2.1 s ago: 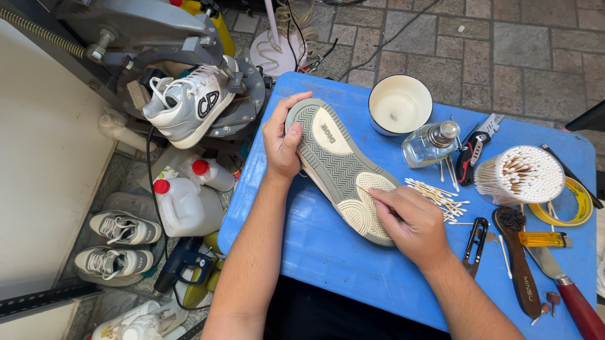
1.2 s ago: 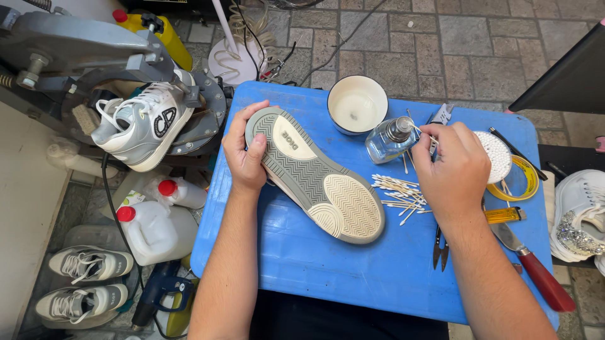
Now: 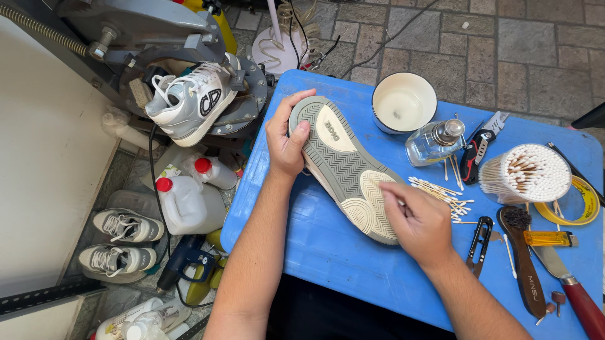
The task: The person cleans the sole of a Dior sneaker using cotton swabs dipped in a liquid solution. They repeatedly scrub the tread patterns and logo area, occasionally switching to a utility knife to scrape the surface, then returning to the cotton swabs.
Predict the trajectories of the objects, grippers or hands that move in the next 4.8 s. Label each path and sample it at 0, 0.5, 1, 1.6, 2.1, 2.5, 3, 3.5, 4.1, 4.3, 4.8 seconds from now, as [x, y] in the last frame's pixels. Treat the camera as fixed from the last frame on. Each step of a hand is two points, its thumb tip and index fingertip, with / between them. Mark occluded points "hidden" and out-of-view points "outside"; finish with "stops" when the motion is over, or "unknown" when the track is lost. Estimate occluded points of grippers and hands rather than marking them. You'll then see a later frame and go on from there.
wooden cotton swab: [389, 193] [390, 190] [389, 188] [378, 191] [420, 163] [473, 138] [472, 144] [380, 195] [387, 195] stops
right hand: [386, 193]/[385, 182] [386, 193]/[385, 181] [385, 193]/[384, 182] [381, 193]/[379, 182] [425, 170]/[427, 161] [472, 138]/[476, 133] [462, 145]/[465, 140] [380, 198]/[381, 190] stops

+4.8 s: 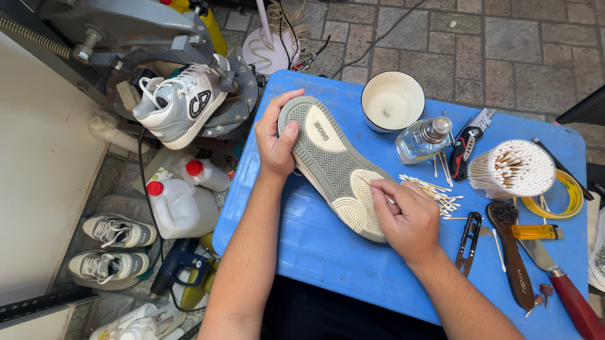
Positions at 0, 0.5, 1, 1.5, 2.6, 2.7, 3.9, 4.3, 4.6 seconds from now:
wooden cotton swab: [377, 189] [378, 187] [377, 190] [371, 191] [408, 167] [396, 188] [374, 189] [377, 186] [365, 194]
right hand: [372, 193]/[372, 186] [374, 189]/[375, 181] [375, 189]/[375, 181] [368, 193]/[369, 185] [413, 170]/[414, 165] [391, 187]/[391, 180] [372, 189]/[373, 183] [371, 190]/[372, 182] [366, 196]/[367, 188]

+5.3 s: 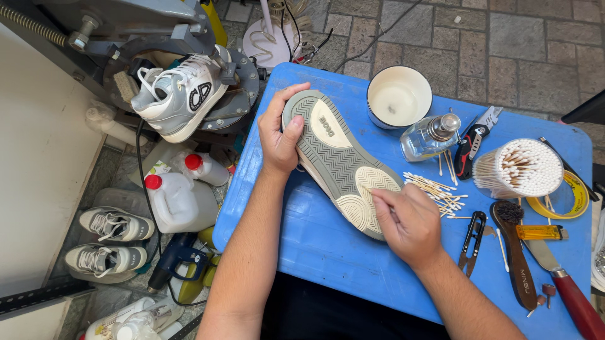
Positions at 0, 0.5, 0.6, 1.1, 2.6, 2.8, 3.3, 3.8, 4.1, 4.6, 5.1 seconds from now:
wooden cotton swab: [375, 195] [416, 164] [457, 142] [472, 130] [378, 193] [380, 192] [388, 196] [390, 192] [389, 199] [387, 196] [383, 199]
right hand: [376, 196]/[377, 189] [423, 167]/[424, 165] [460, 149]/[461, 149] [470, 138]/[470, 139] [378, 194]/[380, 188] [378, 194]/[380, 189] [380, 193]/[382, 189] [381, 192]/[384, 188] [381, 193]/[384, 188] [380, 192]/[381, 186] [377, 197]/[379, 192]

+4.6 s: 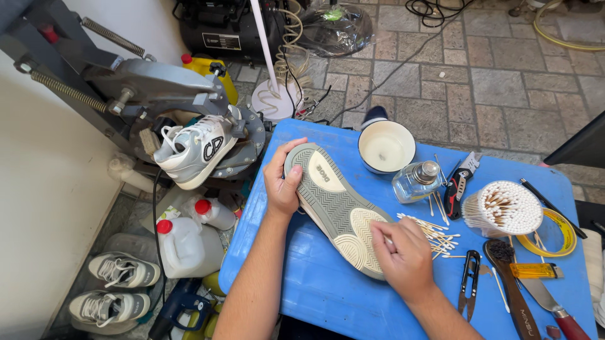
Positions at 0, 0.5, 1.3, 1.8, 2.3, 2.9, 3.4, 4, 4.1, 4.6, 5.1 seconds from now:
wooden cotton swab: [381, 235] [377, 237] [439, 196] [447, 179] [393, 214] [382, 237] [378, 237] [386, 232] [379, 241] stops
right hand: [374, 231]/[375, 226] [371, 236]/[373, 231] [435, 200]/[438, 197] [445, 179]/[450, 179] [397, 221]/[399, 214] [378, 237]/[380, 231] [371, 234]/[372, 232] [375, 228]/[377, 227] [373, 231]/[375, 230] [375, 231]/[379, 231] [372, 233]/[375, 233]

